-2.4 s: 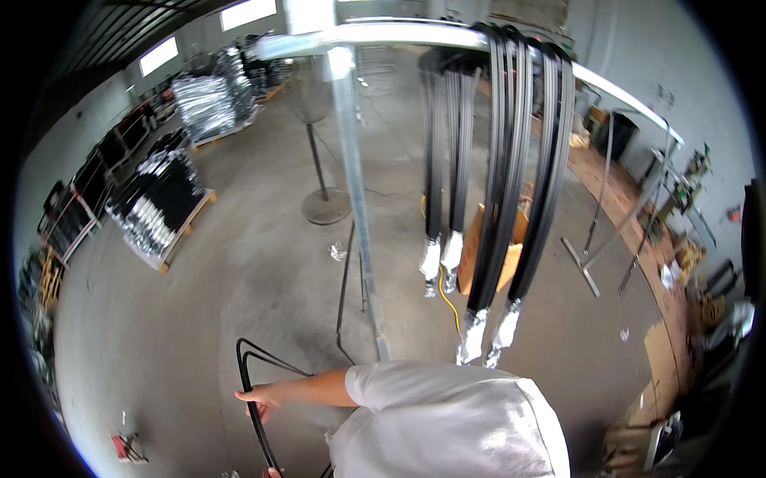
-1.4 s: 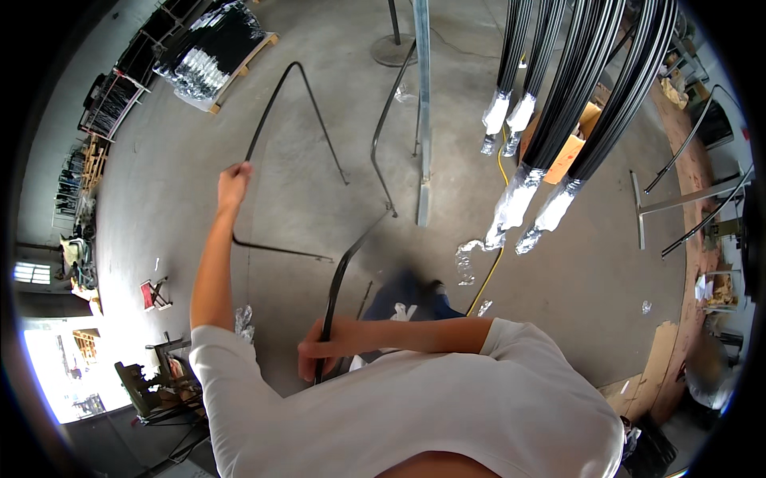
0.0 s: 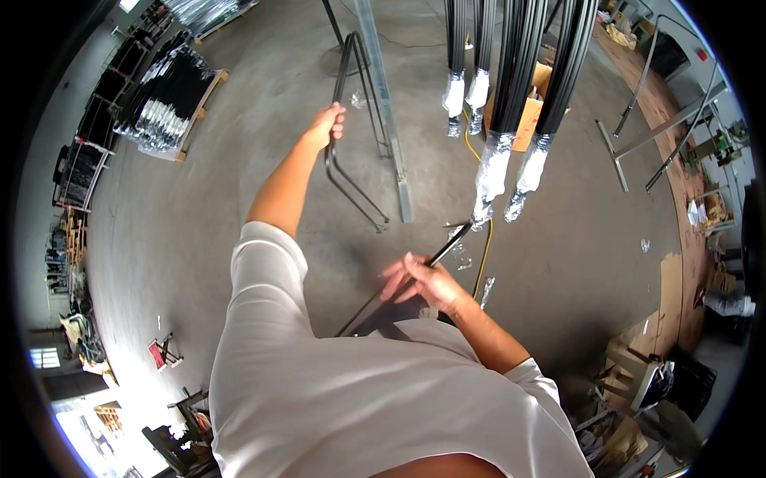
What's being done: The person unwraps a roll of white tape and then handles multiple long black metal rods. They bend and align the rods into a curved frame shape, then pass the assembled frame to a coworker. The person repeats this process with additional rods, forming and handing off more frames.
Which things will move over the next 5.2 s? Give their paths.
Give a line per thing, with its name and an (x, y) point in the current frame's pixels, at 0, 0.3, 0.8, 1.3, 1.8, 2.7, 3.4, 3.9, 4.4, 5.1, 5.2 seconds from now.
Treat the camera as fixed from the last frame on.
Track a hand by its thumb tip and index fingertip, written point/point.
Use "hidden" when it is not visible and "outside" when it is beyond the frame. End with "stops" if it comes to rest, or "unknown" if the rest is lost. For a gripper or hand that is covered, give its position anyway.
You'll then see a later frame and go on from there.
black U-shaped metal rod: (334, 117) (266, 161) (236, 241) (232, 247) (241, 227) (266, 227) (285, 218) (298, 227) (298, 226) (296, 230) (296, 232)
black U-shaped metal rod: (337, 117) (270, 162) (242, 241) (237, 249) (246, 230) (272, 230) (291, 218) (304, 227) (306, 227) (309, 231) (309, 234)
black U-shaped metal rod: (416, 272) (389, 238) (446, 119) (472, 73) (456, 66) (408, 105) (401, 106) stops
left hand: (335, 104)/(341, 113) (267, 159)/(272, 169) (234, 247)/(241, 257) (228, 271)/(237, 281) (237, 261)/(247, 273) (262, 251)/(270, 261) (240, 291)/(277, 307) (275, 314)/(294, 314) (291, 320)/(295, 316) (265, 318)/(289, 324) (268, 318)/(291, 325)
right hand: (410, 252)/(388, 275) (421, 180)/(394, 200) (450, 79)/(441, 91) (424, 13)/(423, 26) (412, 20)/(412, 29) (366, 75)/(367, 81) (322, 105)/(314, 106) (330, 113)/(318, 120) (332, 113)/(311, 136) (340, 113)/(314, 129) (338, 115)/(314, 128)

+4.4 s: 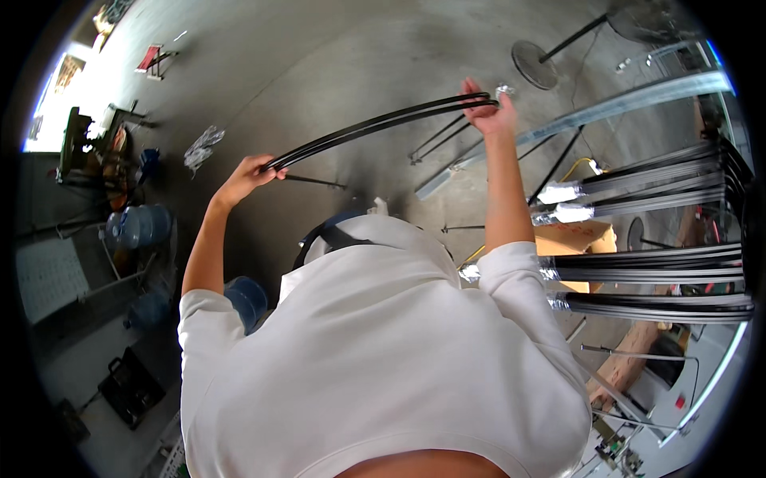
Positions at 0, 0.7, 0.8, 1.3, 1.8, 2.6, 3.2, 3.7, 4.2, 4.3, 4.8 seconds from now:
black U-shaped metal rod: (377, 119) (375, 121) (372, 123) (365, 124) (368, 113) (350, 88) (382, 123) (373, 133) (376, 125) (379, 129) (386, 121)
black U-shaped metal rod: (378, 125) (379, 134) (377, 135) (367, 130) (375, 137) (378, 145) (383, 141) (373, 136) (377, 129) (380, 132) (388, 126)
left hand: (278, 171)/(284, 171) (263, 148)/(272, 171) (266, 152)/(273, 174) (277, 170)/(275, 165) (307, 141)/(298, 142) (288, 116)/(275, 123) (325, 141)/(319, 152) (278, 147)/(292, 179) (275, 138)/(288, 172) (275, 143)/(287, 176) (282, 162)/(285, 172)
right hand: (504, 95)/(472, 82) (510, 104)/(483, 86) (508, 104)/(485, 86) (483, 89)/(479, 81) (484, 101)/(479, 105) (493, 104)/(476, 103) (497, 103)/(478, 90) (504, 100)/(484, 88) (511, 101)/(494, 91) (511, 107)/(495, 94) (496, 113)/(470, 100)

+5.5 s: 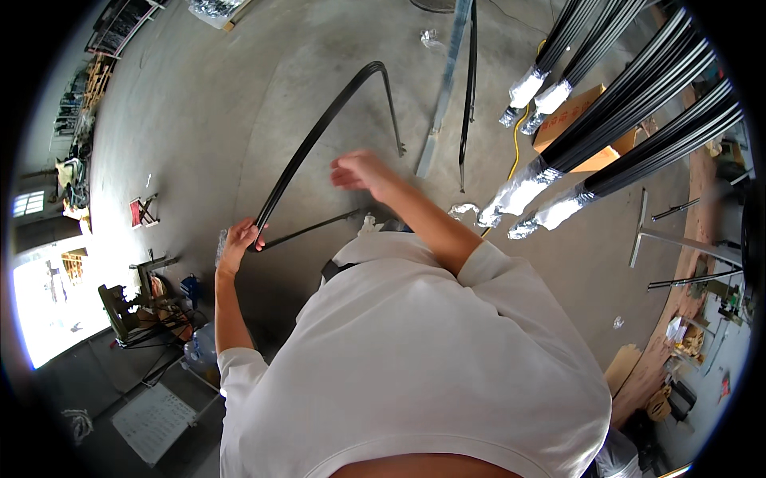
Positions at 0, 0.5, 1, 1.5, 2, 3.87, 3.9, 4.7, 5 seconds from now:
black U-shaped metal rod: (308, 141) (303, 150) (308, 154) (305, 159) (306, 158) (308, 137) (309, 138) (307, 171) (309, 178)
black U-shaped metal rod: (311, 143) (306, 153) (311, 156) (308, 161) (309, 160) (310, 140) (312, 141) (311, 174) (312, 180)
black U-shaped metal rod: (470, 96) (470, 96) (470, 96) (470, 96) (470, 96) (481, 108) (477, 112) (312, 192) (311, 190)
left hand: (257, 226)/(264, 227) (260, 243)/(256, 234) (266, 237)/(248, 240) (266, 233)/(264, 229) (268, 235)/(261, 229) (276, 209)/(266, 212) (279, 205)/(271, 208) (299, 188)/(307, 190) (296, 199)/(305, 203)
right hand: (340, 162)/(334, 168) (285, 177)/(287, 189) (290, 165)/(285, 176) (304, 135)/(298, 146) (322, 106)/(319, 127) (495, 68)/(481, 77) (492, 71)/(478, 81) (329, 160)/(320, 162) (327, 152)/(322, 155)

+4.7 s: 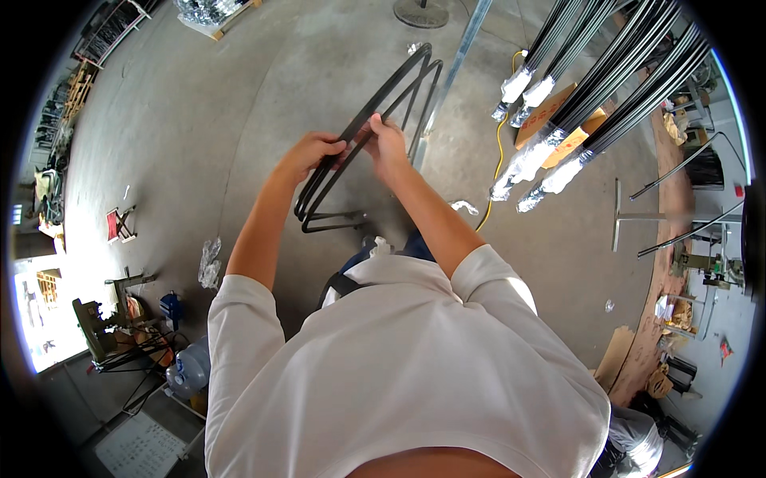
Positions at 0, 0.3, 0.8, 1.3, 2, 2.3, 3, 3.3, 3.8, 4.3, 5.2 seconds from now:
black U-shaped metal rod: (353, 127) (355, 132) (356, 135) (366, 139) (370, 132) (367, 131) (371, 136) (368, 137) (355, 132) (360, 124) (365, 126)
black U-shaped metal rod: (357, 129) (358, 134) (358, 136) (367, 140) (373, 134) (370, 133) (373, 138) (371, 138) (357, 134) (363, 127) (368, 127)
black U-shaped metal rod: (365, 140) (363, 138) (354, 142) (365, 146) (379, 135) (376, 135) (381, 139) (379, 142) (366, 140) (371, 134) (376, 132)
left hand: (344, 142)/(348, 148) (343, 150)/(348, 160) (317, 213)/(306, 192) (316, 219)/(296, 204) (305, 231)/(298, 215) (304, 237)/(297, 219) (308, 237)/(298, 220) (313, 229)/(300, 215) (316, 214)/(307, 212) (320, 214)/(316, 213) (324, 225)/(322, 221)
right hand: (378, 114)/(366, 119) (375, 109)/(368, 113) (376, 104)/(368, 108) (393, 96)/(382, 102) (424, 68)/(410, 72) (427, 67)/(411, 72) (435, 65)/(419, 65) (439, 59)/(421, 56) (432, 45)/(415, 48) (428, 42)/(411, 46) (427, 44)/(408, 48)

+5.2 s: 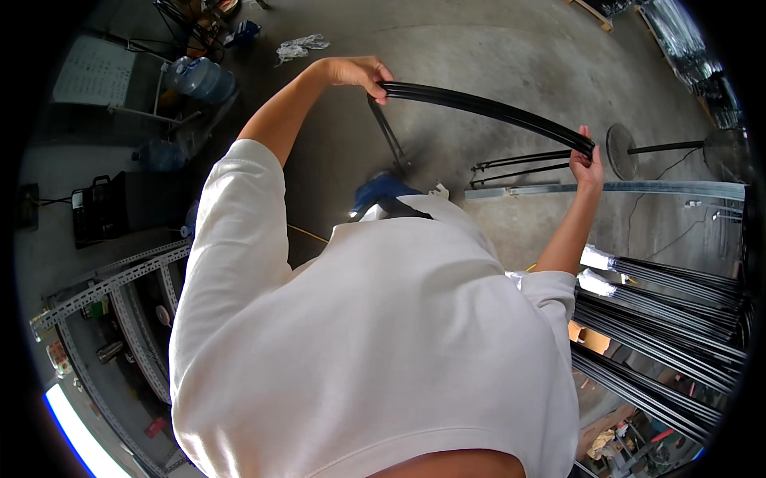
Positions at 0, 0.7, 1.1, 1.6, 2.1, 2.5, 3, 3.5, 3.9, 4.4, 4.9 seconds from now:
black U-shaped metal rod: (493, 106) (487, 111) (487, 113) (489, 111) (482, 112) (478, 111) (482, 109) (478, 110) (477, 107) (483, 108) (487, 107)
black U-shaped metal rod: (493, 110) (487, 114) (486, 116) (487, 114) (481, 115) (478, 114) (481, 111) (478, 113) (476, 110) (483, 110) (487, 110)
left hand: (381, 101)/(384, 99) (368, 103)/(372, 99) (361, 104)/(368, 101) (351, 100)/(358, 97) (358, 96)/(366, 99) (355, 93)/(372, 93) (363, 96)/(375, 103) (357, 97)/(370, 103) (350, 95)/(363, 100) (346, 97)/(359, 101) (406, 99)/(402, 103)
right hand: (596, 145)/(584, 128) (590, 160)/(578, 135) (585, 160)/(577, 138) (582, 158)/(578, 140) (554, 132)/(545, 123) (562, 132)/(554, 124) (565, 131)/(555, 123) (562, 132)/(551, 124) (561, 131)/(553, 123) (558, 128)/(551, 123) (550, 124)/(542, 122)

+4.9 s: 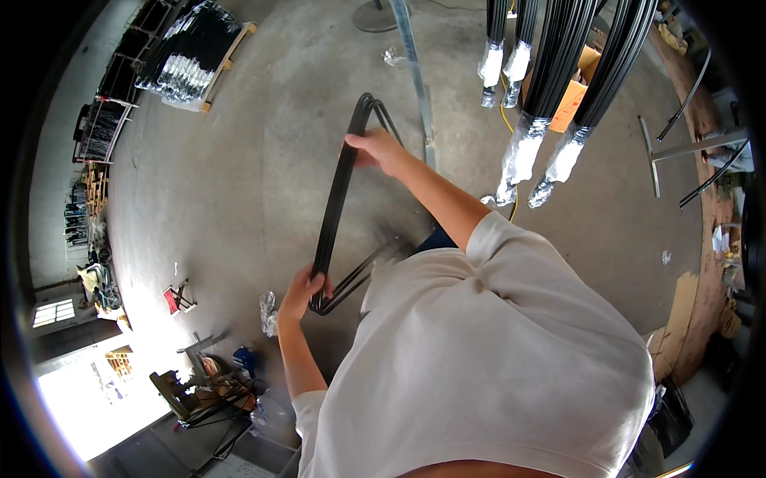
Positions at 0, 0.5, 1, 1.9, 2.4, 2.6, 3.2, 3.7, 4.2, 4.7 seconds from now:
black U-shaped metal rod: (334, 201) (293, 143) (327, 65) (375, 84) (382, 86) stops
black U-shaped metal rod: (336, 201) (297, 142) (332, 65) (379, 85) (385, 87) stops
black U-shaped metal rod: (340, 202) (383, 206) (423, 181) (427, 205) (412, 251) (439, 300) (542, 344) (666, 361) (721, 278) (734, 223)
left hand: (324, 278)/(328, 278) (295, 151)/(297, 163) (336, 65)/(335, 73) (377, 78)/(372, 76) unknown
right hand: (347, 141)/(346, 148) (382, 176)/(377, 185) (425, 157)/(420, 166) (434, 185)/(427, 196) (438, 222)/(431, 226) (474, 274)/(464, 278) (547, 338)/(542, 341) (674, 356)/(673, 356) (729, 285)/(726, 277) unknown

